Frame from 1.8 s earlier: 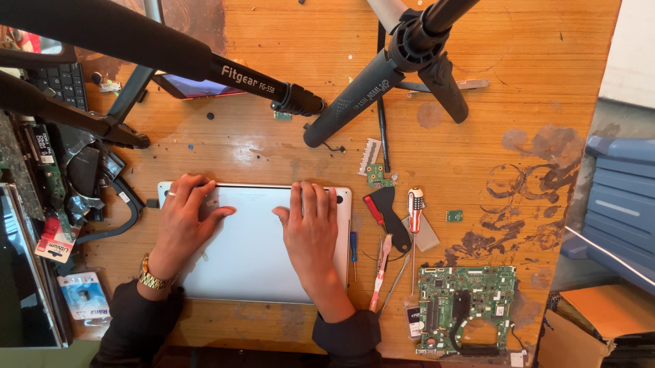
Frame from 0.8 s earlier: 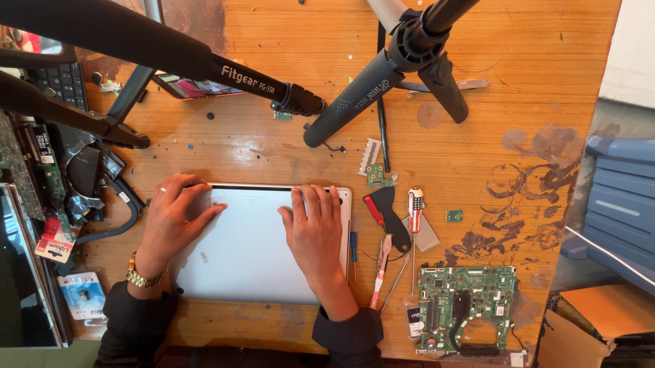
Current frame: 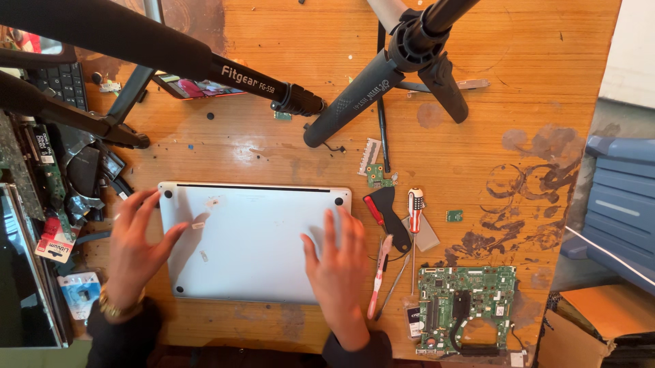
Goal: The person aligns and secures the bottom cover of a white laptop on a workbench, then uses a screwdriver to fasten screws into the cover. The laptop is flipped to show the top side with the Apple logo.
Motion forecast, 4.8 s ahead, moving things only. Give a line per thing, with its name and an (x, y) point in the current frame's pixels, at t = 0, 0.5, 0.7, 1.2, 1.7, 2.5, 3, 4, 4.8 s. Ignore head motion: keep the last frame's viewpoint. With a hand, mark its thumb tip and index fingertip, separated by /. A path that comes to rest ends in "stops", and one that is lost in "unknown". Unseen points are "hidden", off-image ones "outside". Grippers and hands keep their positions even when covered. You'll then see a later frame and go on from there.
silver-white laptop bottom cover: (256, 243) (255, 243) (254, 243) (254, 246) (252, 246) (248, 256) (251, 249) (254, 246) (255, 243)
left hand: (185, 226)/(158, 195) (183, 277)/(165, 240) (160, 288)/(168, 246) (151, 281)/(153, 231) (125, 272)/(148, 222) (124, 294)/(150, 234) (139, 289)/(156, 229) (176, 283)/(163, 229) (213, 266)/(172, 227)
right hand: (304, 235)/(330, 213) (312, 268)/(343, 240) (319, 268)/(345, 241) (328, 272)/(341, 247) (339, 264)/(343, 248) (330, 273)/(336, 254) (332, 267)/(338, 249) (330, 262)/(340, 246) (325, 258)/(336, 242)

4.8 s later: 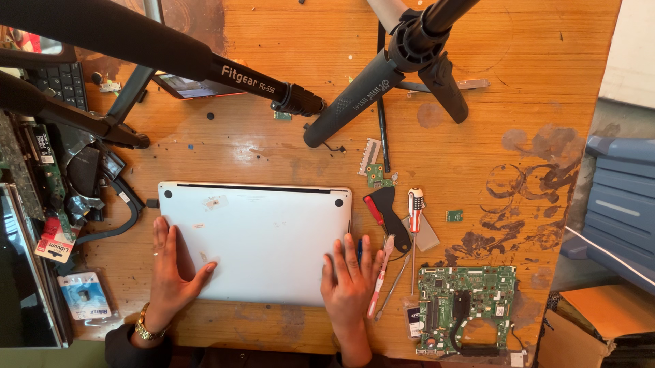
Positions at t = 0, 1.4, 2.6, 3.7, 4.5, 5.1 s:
left hand: (213, 265)/(172, 226) (245, 271)/(223, 196) (256, 213)/(227, 188) (244, 206)/(223, 189) (243, 198)/(226, 196) (249, 196)/(232, 188)
right hand: (326, 258)/(336, 242) (275, 225)/(300, 193) (272, 201)/(298, 186) (297, 298)/(337, 264) (304, 308)/(337, 272) (304, 308)/(336, 270)

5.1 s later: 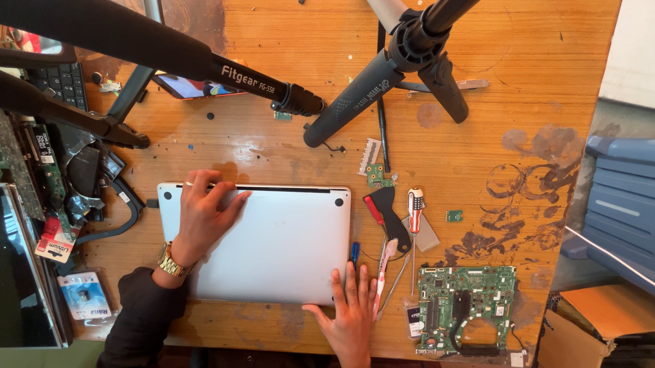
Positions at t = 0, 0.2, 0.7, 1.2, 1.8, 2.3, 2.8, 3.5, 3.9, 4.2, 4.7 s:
left hand: (249, 196)/(232, 188) (250, 197)/(233, 188) (248, 196)/(229, 187) (307, 308)/(321, 262) (306, 307)/(328, 265) (313, 310)/(336, 269) (321, 303)/(344, 289) (324, 298)/(343, 283) (243, 297)/(253, 277) (171, 297)/(168, 283) (175, 300)/(165, 287)
right hand: (304, 308)/(336, 270) (304, 308)/(334, 270) (304, 308)/(335, 268) (324, 304)/(335, 272) (348, 305)/(337, 279) (347, 305)/(346, 294) (349, 305)/(346, 297) (346, 305)/(346, 296) (335, 307)/(342, 296) (283, 307)/(287, 292) (186, 305)/(184, 293)

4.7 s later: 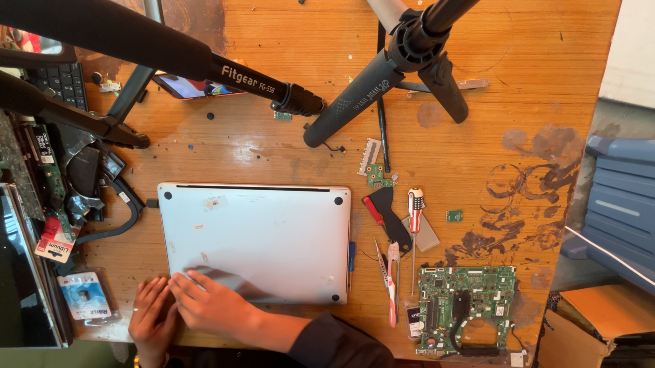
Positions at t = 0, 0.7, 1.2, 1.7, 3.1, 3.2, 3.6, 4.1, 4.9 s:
right hand: (187, 304)/(185, 293) (187, 301)/(186, 290) (179, 233)/(174, 205) (189, 212)/(187, 186) (185, 203)/(184, 189) (178, 205)/(183, 187) (161, 219)/(181, 189) (164, 215)/(184, 186) (167, 231)/(184, 188)

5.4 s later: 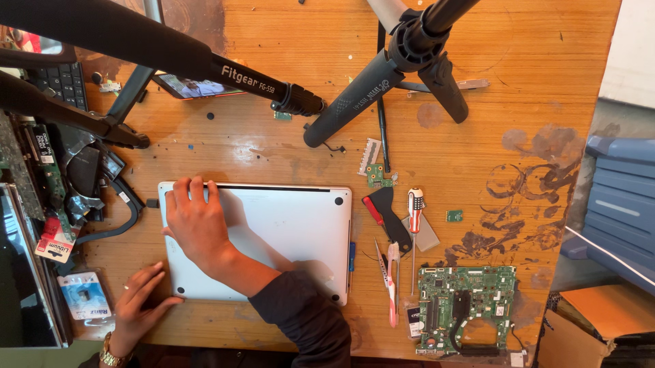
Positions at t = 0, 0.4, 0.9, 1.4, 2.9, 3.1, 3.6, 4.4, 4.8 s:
left hand: (180, 299)/(164, 274) (181, 298)/(171, 274) (181, 300)/(169, 277) (174, 292)/(170, 277) (334, 262)/(337, 212) (335, 263)/(338, 211) (337, 261)/(339, 213) (339, 252)/(336, 215) (339, 250)/(341, 209)
right hand: (168, 230)/(183, 191) (168, 230)/(183, 191) (183, 237)/(166, 202) (187, 254)/(179, 206) (352, 271)/(354, 246) (350, 266)/(364, 241) (352, 225)/(358, 209) (346, 200)/(348, 186) (339, 197)/(345, 187)

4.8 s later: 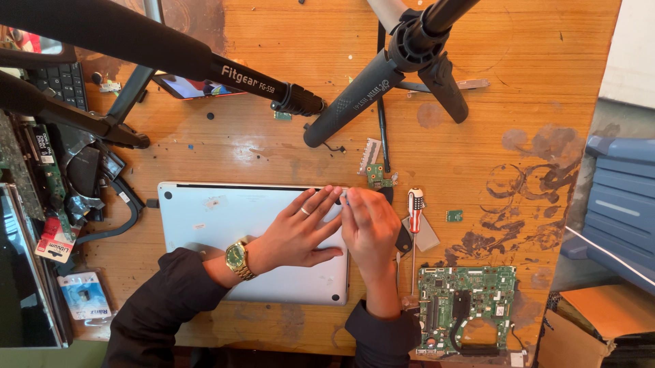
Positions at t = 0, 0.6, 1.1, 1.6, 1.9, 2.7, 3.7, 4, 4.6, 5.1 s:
left hand: (343, 250)/(345, 210) (343, 249)/(342, 211) (343, 249)/(341, 213) (343, 250)/(343, 211) (343, 250)/(344, 209) (341, 194)/(340, 187) (345, 201)/(347, 190) (345, 201)/(347, 190) (346, 203)/(345, 191) (341, 199)/(346, 192)
right hand: (343, 198)/(350, 188) (339, 196)/(345, 186) (337, 198)/(345, 192) (347, 205)/(333, 185) (348, 203)/(340, 185) (347, 203)/(355, 192) (343, 201)/(352, 184) (344, 205)/(348, 191) (343, 205)/(351, 192) (345, 204)/(353, 195)

